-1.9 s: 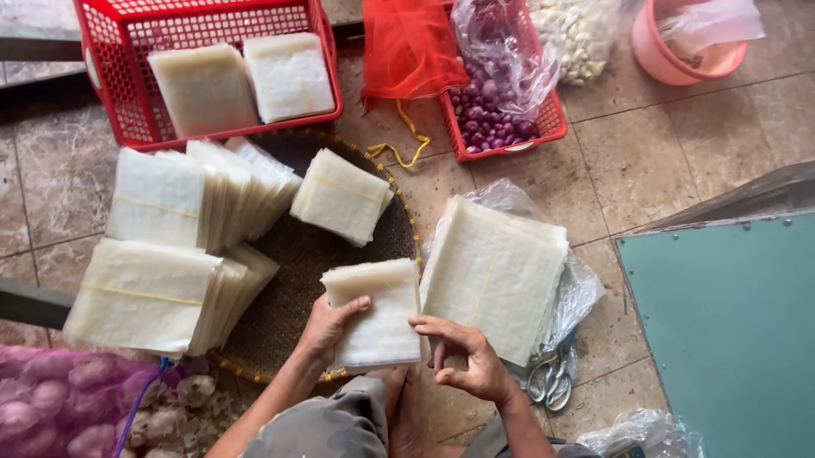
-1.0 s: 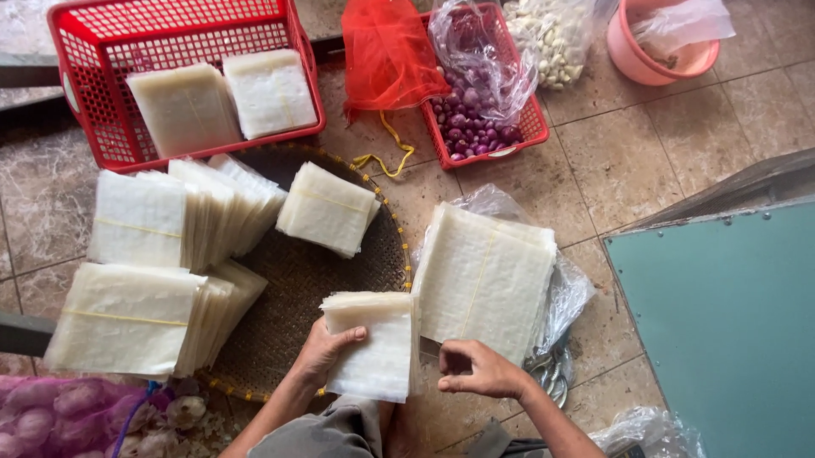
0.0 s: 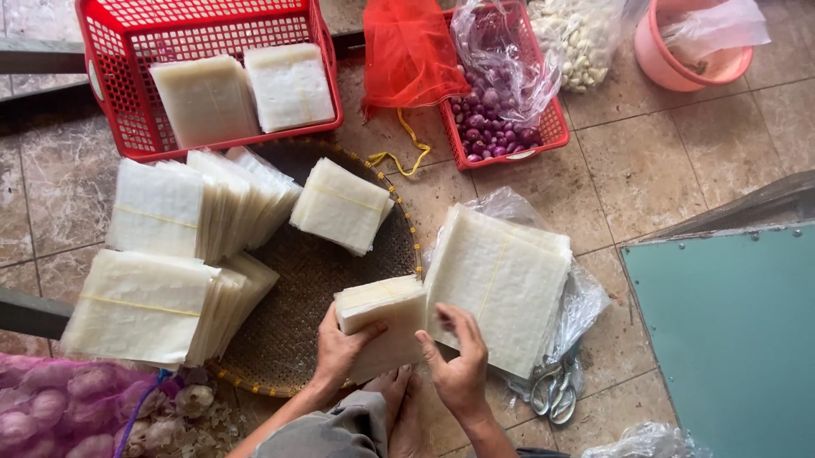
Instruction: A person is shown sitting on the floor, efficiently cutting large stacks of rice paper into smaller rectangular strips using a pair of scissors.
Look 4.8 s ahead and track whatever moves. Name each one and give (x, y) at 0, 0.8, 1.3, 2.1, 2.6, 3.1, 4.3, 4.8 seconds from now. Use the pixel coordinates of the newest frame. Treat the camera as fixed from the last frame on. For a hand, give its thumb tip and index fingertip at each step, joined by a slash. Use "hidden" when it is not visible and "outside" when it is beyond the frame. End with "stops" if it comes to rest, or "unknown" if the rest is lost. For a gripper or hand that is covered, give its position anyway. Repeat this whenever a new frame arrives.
small rice paper bundle: (383, 326) (399, 348) (383, 313) (398, 346) (372, 324) (306, 291) (267, 126) (296, 150)
yellow rubber band: (386, 299) hidden hidden (395, 348) (371, 321) (307, 284) hidden hidden
left hand: (383, 328)/(362, 302) (394, 355)/(382, 319) (372, 328)/(360, 303) (379, 353)/(362, 304) (349, 325)/(341, 306) (289, 298)/(275, 282) (258, 154)/(236, 95) (287, 174)/(279, 134)
right hand: (418, 335)/(436, 306) (409, 354)/(426, 314) (430, 355)/(431, 307) (420, 340)/(418, 327) (428, 310)/(407, 292) (426, 315)/(413, 308) (379, 357)/(374, 345) (385, 374)/(382, 361)

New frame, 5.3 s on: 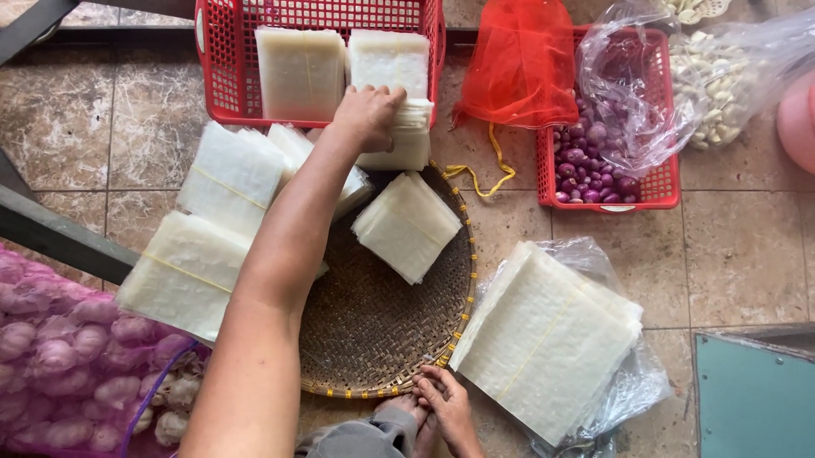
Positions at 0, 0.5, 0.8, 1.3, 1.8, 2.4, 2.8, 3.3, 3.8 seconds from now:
large rice paper stack: (545, 343) (545, 343) (545, 343) (548, 358) (529, 382) (540, 413) (519, 414) outside outside
yellow rubber band: (536, 345) (536, 345) (536, 345) (541, 357) (520, 377) (527, 404) hidden hidden hidden
left hand: (383, 145)/(395, 102) (375, 164)/(394, 82) (458, 259)/(460, 231) (483, 343)/(496, 315) (452, 369)/(459, 324) (475, 382)/(486, 355) (470, 398)/(469, 393) outside outside
right hand: (420, 382)/(420, 370) (449, 400)/(448, 384) (545, 408)/(547, 396) (544, 398)/(574, 396) (530, 438)/(573, 446) outside outside/(543, 443) outside/(575, 457) outside

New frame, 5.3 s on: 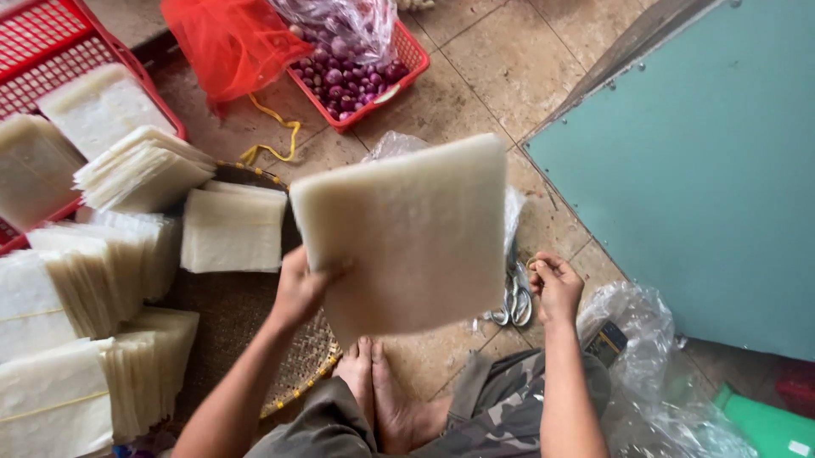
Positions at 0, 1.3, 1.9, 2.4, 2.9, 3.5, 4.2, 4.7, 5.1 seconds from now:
large rice paper stack: (405, 235) (370, 233) stops
metal scissors: (513, 295) (513, 295) (513, 295) (513, 295) (513, 295) (513, 295) (513, 295) (506, 286) (526, 325)
thin set of rice paper sheets: hidden hidden hidden hidden hidden (387, 226) (381, 235) (380, 241) (365, 232)
yellow rubber band: (531, 266) (533, 242) stops
left hand: (344, 268)/(345, 262) (338, 277)/(311, 249) (352, 279)/(321, 245) (352, 279)/(319, 245) (355, 278)/(322, 243) (345, 256)/(309, 226) (343, 253)/(336, 241) (333, 256)/(331, 243) (317, 252)/(316, 237)
right hand: (540, 263)/(541, 254) (422, 271)/(437, 248) (425, 268)/(439, 246) (425, 268)/(439, 245) (424, 267)/(437, 245) (426, 268)/(440, 246) (443, 269)/(452, 257) (499, 310)/(513, 299) (513, 330)/(504, 340)

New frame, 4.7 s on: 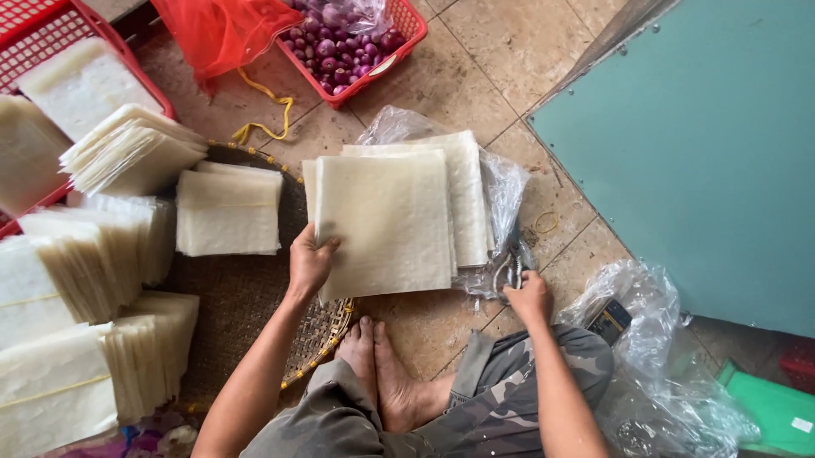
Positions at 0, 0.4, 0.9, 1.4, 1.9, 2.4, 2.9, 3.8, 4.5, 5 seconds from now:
metal scissors: (514, 265) (537, 309) (405, 328) (401, 319) (402, 314) (399, 313) (396, 305) (390, 281) stops
thin set of rice paper sheets: (385, 224) (368, 215) (362, 201) (369, 208) (378, 222) (376, 225) (373, 233) stops
left hand: (337, 242)/(334, 228) (320, 237)/(317, 222) (314, 235)/(307, 220) (321, 243)/(316, 229) (329, 250)/(323, 239) (326, 251)/(321, 239) (334, 253)/(326, 243) stops
right hand: (507, 290)/(522, 278) (524, 314)/(514, 324) (413, 329)/(391, 335) (393, 332)/(392, 343) (400, 327)/(392, 337) (398, 324)/(387, 337) (385, 305)/(386, 332) (391, 266)/(369, 307) (386, 266)/(368, 322) (389, 270)/(375, 311)

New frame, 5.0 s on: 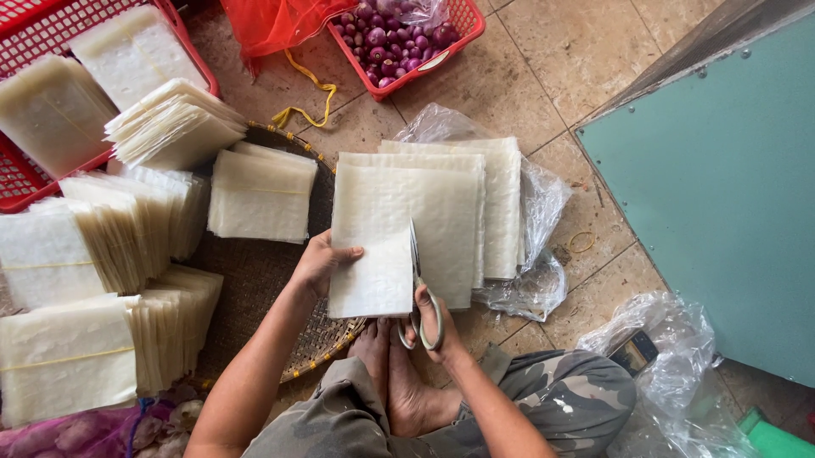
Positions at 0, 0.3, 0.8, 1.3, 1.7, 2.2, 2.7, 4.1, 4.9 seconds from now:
metal scissors: (418, 282) (422, 257) (422, 231) (423, 204) (434, 214) (466, 232) (478, 254) (425, 303) (421, 296)
thin set of rice paper sheets: (402, 238) (404, 237) (387, 234) (378, 231) (378, 235) (399, 243) (397, 229) (401, 233) (409, 246)
left hand: (362, 250)/(353, 239) (367, 249)/(359, 238) (365, 247)/(357, 235) (368, 242)/(359, 231) (369, 244)/(360, 233) (345, 266)/(367, 237) (362, 264)/(350, 261) (361, 263)/(355, 257) (370, 272)/(360, 266)
right hand: (422, 274)/(402, 313) (426, 243)/(399, 249) (426, 209)/(392, 225) (433, 191)/(397, 196) (426, 218)/(421, 227) (417, 243)/(438, 222) (439, 255)/(436, 259) (418, 323)/(413, 317) (409, 298)/(411, 315)

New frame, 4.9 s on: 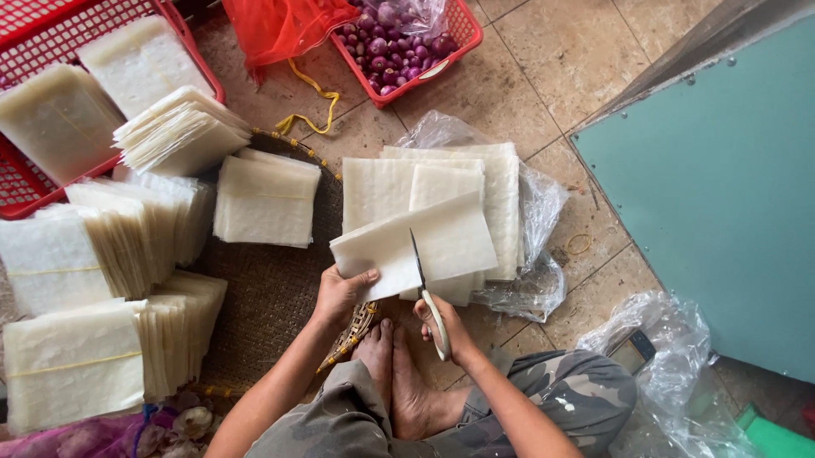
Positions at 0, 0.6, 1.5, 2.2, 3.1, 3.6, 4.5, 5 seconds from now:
metal scissors: (425, 295) (423, 283) (427, 277) (469, 244) (481, 244) (502, 240) (511, 240) (451, 264)
thin set of rice paper sheets: (413, 247) (393, 257) (364, 254) (434, 247) (326, 282) (269, 308) stops
rectangular rice paper strip: (444, 229) (444, 229) (444, 229) (444, 229) (421, 244) (426, 235) (469, 244) (406, 265)
left hand: (375, 272)/(364, 267) (375, 277)/(361, 271) (363, 270)/(349, 267) (432, 261)/(400, 234) (321, 293)/(301, 280) (269, 331)/(219, 326) (422, 276)/(407, 249) (400, 254)/(394, 243)
right hand: (414, 297)/(416, 315) (420, 279)/(411, 308) (415, 279)/(420, 304) (455, 258)/(469, 263) (457, 257)/(473, 252) (475, 255)/(491, 250) (491, 260)/(510, 259) (479, 260)/(475, 257)

